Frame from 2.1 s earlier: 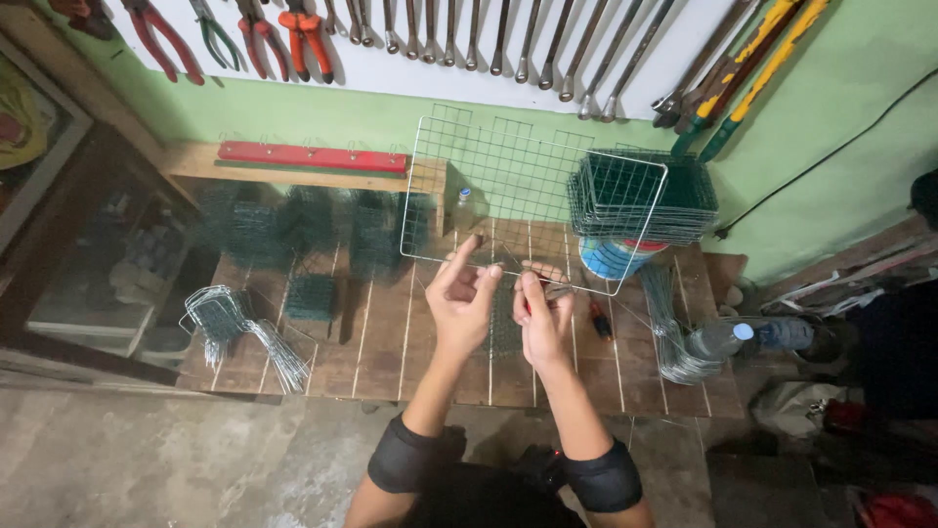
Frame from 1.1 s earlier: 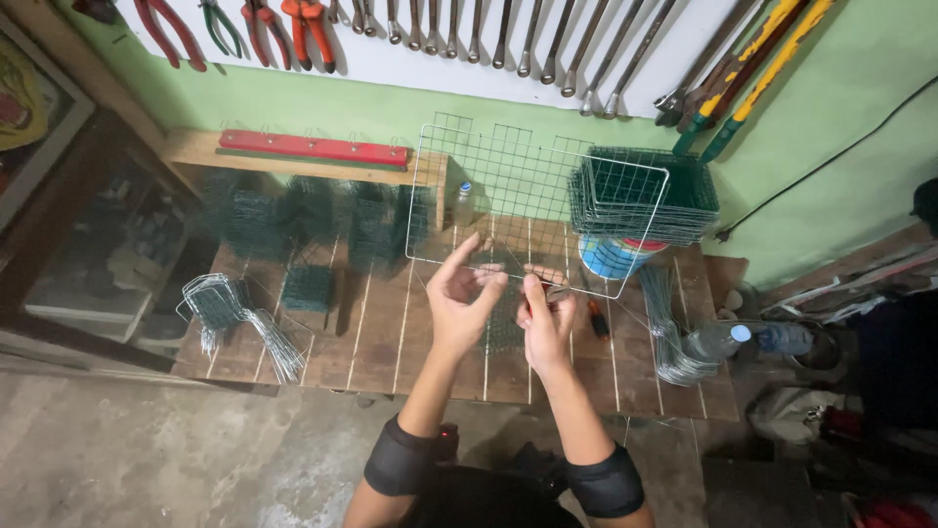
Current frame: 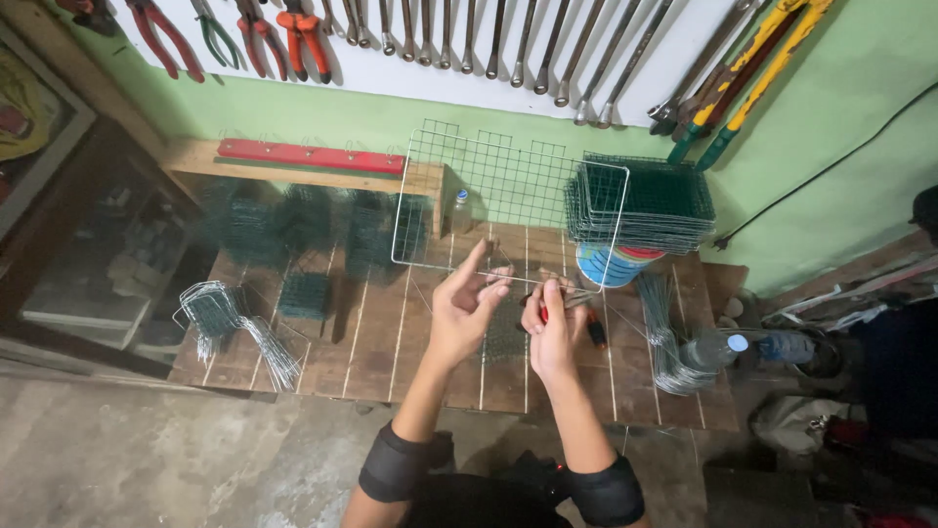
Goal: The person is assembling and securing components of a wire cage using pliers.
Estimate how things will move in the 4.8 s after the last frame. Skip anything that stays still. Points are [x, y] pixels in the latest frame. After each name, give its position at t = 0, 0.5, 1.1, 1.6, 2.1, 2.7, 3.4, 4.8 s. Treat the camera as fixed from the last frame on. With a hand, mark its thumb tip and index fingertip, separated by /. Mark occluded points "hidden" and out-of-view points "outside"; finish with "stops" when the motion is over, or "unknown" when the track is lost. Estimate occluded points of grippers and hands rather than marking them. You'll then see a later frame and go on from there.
green wire mesh panel with silver frame: [506, 208] [500, 209] [496, 207] [488, 202] [489, 209] [495, 207] [488, 202] [477, 215]
red-handled pliers: [557, 307] [545, 311] [543, 306] [539, 309] [539, 315] [544, 310] [533, 315] [526, 320]
left hand: [503, 289]/[481, 240] [495, 280]/[471, 245] [496, 288]/[456, 235] [489, 274]/[440, 231] [482, 280]/[444, 234] [503, 293]/[468, 235] [497, 278]/[453, 234] [490, 293]/[463, 241]
right hand: [551, 282]/[543, 289] [538, 291]/[527, 289] [536, 282]/[525, 279] [525, 288]/[518, 284] [526, 293]/[516, 288] [536, 287]/[525, 283] [523, 289]/[514, 285] [515, 295]/[507, 291]

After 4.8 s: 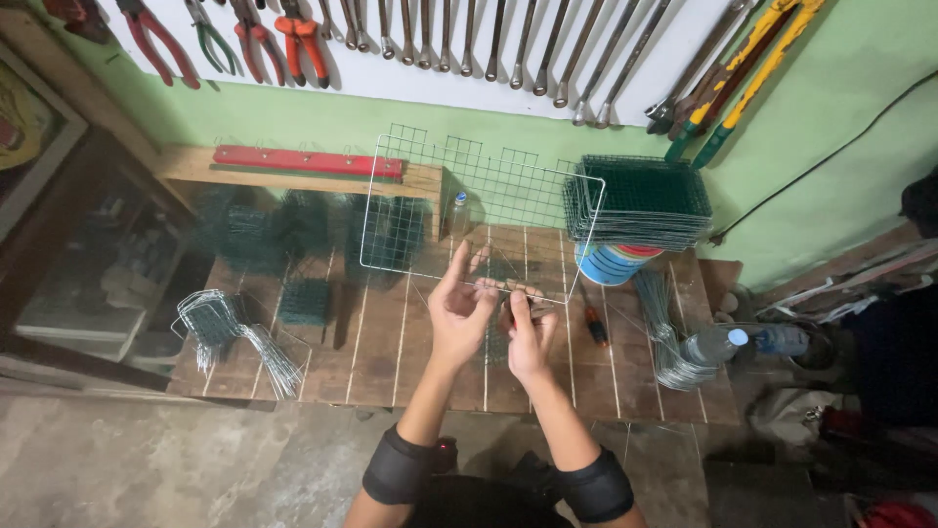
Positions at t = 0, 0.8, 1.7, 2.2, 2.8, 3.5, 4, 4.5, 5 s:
green wire mesh panel with silver frame: [478, 214] [460, 216] [444, 214] [437, 211] [444, 211] [442, 213] [449, 206] [443, 211] [434, 211]
red-handled pliers: [528, 318] [541, 315] [546, 306] [543, 308] [555, 297] [555, 292] [561, 290] [558, 293] [540, 303]
left hand: [492, 292]/[464, 240] [481, 280]/[464, 242] [495, 287]/[480, 251] [490, 277]/[472, 242] [496, 279]/[477, 242] [494, 281]/[482, 248] [502, 293]/[477, 235] [500, 293]/[466, 238] [491, 282]/[453, 234]
right hand: [516, 294]/[509, 290] [541, 294]/[532, 288] [528, 287]/[520, 301] [518, 301]/[520, 283] [522, 294]/[532, 284] [524, 289]/[554, 275] [535, 288]/[554, 254] [530, 290]/[543, 260] [508, 306]/[556, 249]

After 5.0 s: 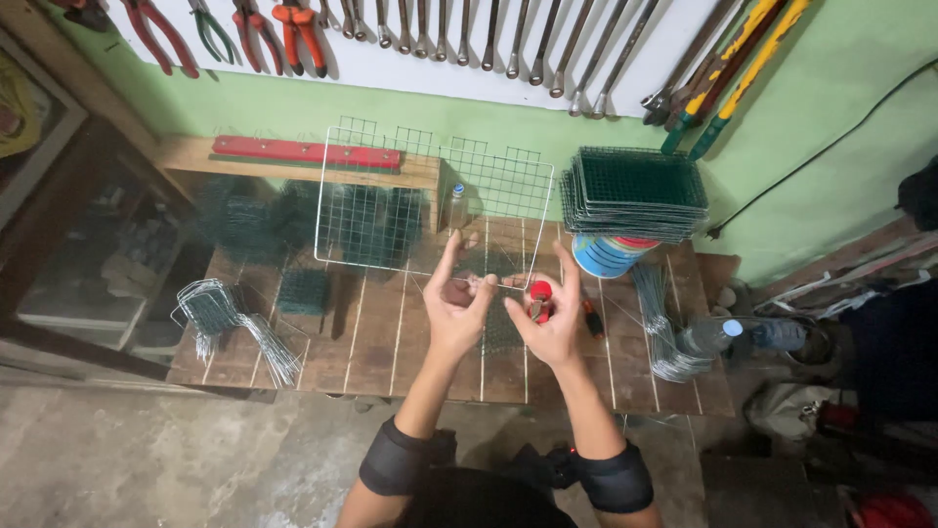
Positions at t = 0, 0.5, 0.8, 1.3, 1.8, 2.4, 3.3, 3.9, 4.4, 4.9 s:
green wire mesh panel with silver frame: [434, 205] [437, 211] [434, 220] [429, 215] [423, 215] [455, 233] [535, 216] [580, 199] [589, 192] [611, 185]
red-handled pliers: [539, 299] [540, 295] [539, 294] [540, 297] [534, 300] [560, 312] [628, 295] [638, 299] [636, 304] [657, 308]
left hand: [490, 277]/[452, 229] [499, 285]/[469, 240] [497, 287]/[471, 246] [492, 286]/[461, 240] [482, 290]/[450, 241] [509, 305]/[482, 256] [509, 294]/[503, 261] [549, 305]/[544, 267] [548, 300]/[532, 258] [560, 302]/[542, 265]
right hand: [508, 302]/[556, 244] [510, 292]/[555, 247] [511, 290]/[552, 253] [505, 290]/[546, 253] [506, 294]/[534, 255] [536, 307]/[561, 268] [604, 296]/[605, 261] [613, 290]/[625, 261] [610, 293]/[621, 266] [630, 298]/[641, 269]

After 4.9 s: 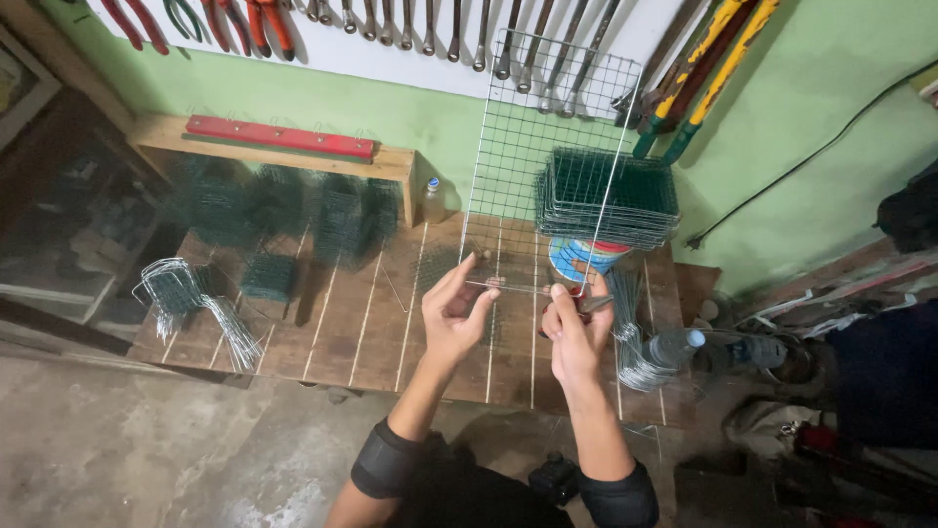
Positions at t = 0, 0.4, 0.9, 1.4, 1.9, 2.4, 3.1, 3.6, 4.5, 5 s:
green wire mesh panel with silver frame: [542, 173] [554, 171] [562, 173] [568, 169] [564, 166] [563, 163] [565, 160] [569, 164] [556, 150] [452, 165]
red-handled pliers: [583, 301] [589, 303] [599, 299] [604, 300] [602, 298] [602, 298] [600, 298] [595, 297] [611, 294] [537, 300]
left hand: [492, 292]/[474, 253] [501, 290]/[477, 255] [510, 289]/[489, 250] [511, 288]/[494, 247] [510, 289]/[488, 249] [507, 289]/[485, 249] [507, 287]/[483, 249] [504, 283]/[485, 256] [512, 280]/[505, 248] [519, 287]/[507, 257]
right hand: [557, 289]/[571, 261] [562, 290]/[575, 264] [572, 287]/[590, 256] [577, 286]/[589, 257] [575, 284]/[587, 256] [574, 285]/[588, 254] [572, 285]/[584, 258] [567, 286]/[581, 265] [586, 276]/[605, 241] [533, 297]/[526, 295]

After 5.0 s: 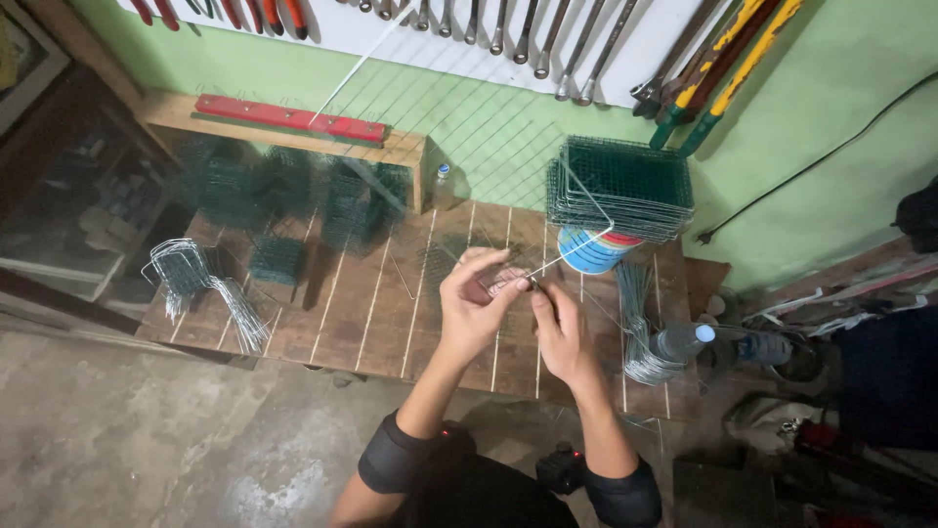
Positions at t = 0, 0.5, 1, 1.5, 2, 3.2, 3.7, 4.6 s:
green wire mesh panel with silver frame: [454, 154] [422, 168] [406, 187] [402, 202] [402, 245] [348, 152] [396, 213] [433, 127]
red-handled pliers: [539, 296] [535, 295] [530, 295] [518, 289] [496, 281] [464, 269] [466, 266] [518, 251]
left hand: [521, 283]/[510, 252] [515, 283]/[505, 265] [509, 283]/[507, 270] [487, 281]/[494, 270] [459, 278]/[474, 265] [433, 258]/[432, 246] [434, 263]/[442, 253] [407, 246]/[404, 216]
right hand: [535, 294]/[528, 291] [530, 290]/[528, 292] [526, 292]/[521, 294] [516, 290]/[517, 281] [493, 277]/[492, 291] [464, 272]/[462, 303] [465, 268]/[464, 299] [497, 235]/[494, 243]

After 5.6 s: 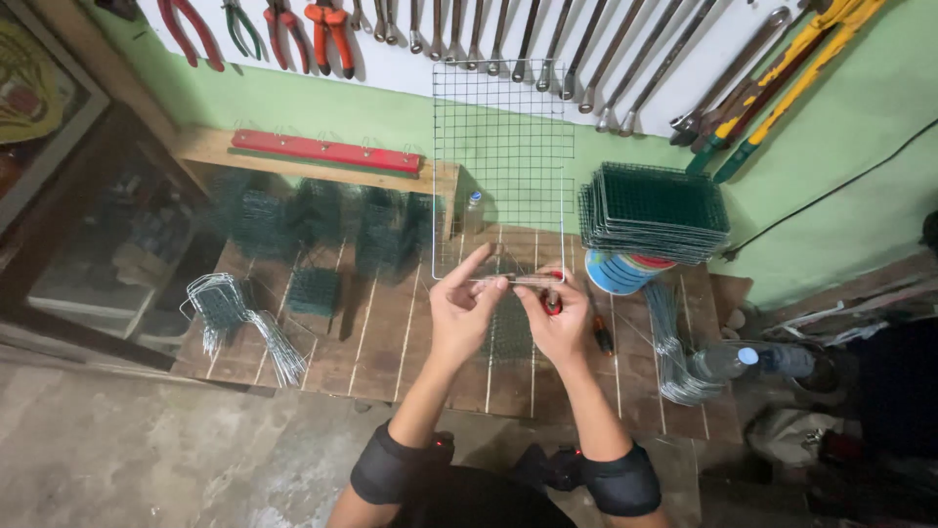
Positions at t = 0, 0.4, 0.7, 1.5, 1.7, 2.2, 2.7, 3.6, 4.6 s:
green wire mesh panel with silver frame: [501, 173] [496, 163] [505, 153] [476, 156] [466, 156] [460, 177] [562, 252] [479, 146] [520, 161]
red-handled pliers: [553, 298] [550, 302] [550, 305] [524, 293] [523, 292] [522, 296] [520, 290] [556, 316] [565, 305]
left hand: [503, 282]/[489, 246] [508, 282]/[495, 250] [512, 282]/[504, 252] [502, 282]/[484, 245] [501, 283]/[485, 251] [503, 291]/[497, 276] [501, 289]/[504, 284] [495, 276]/[475, 241] [518, 289]/[509, 256]
right hand: [519, 289]/[522, 280] [522, 286]/[525, 280] [529, 284]/[528, 289] [525, 295]/[512, 287] [523, 295]/[508, 296] [526, 303]/[516, 317] [525, 294]/[506, 313] [531, 311]/[544, 300] [538, 294]/[545, 281]

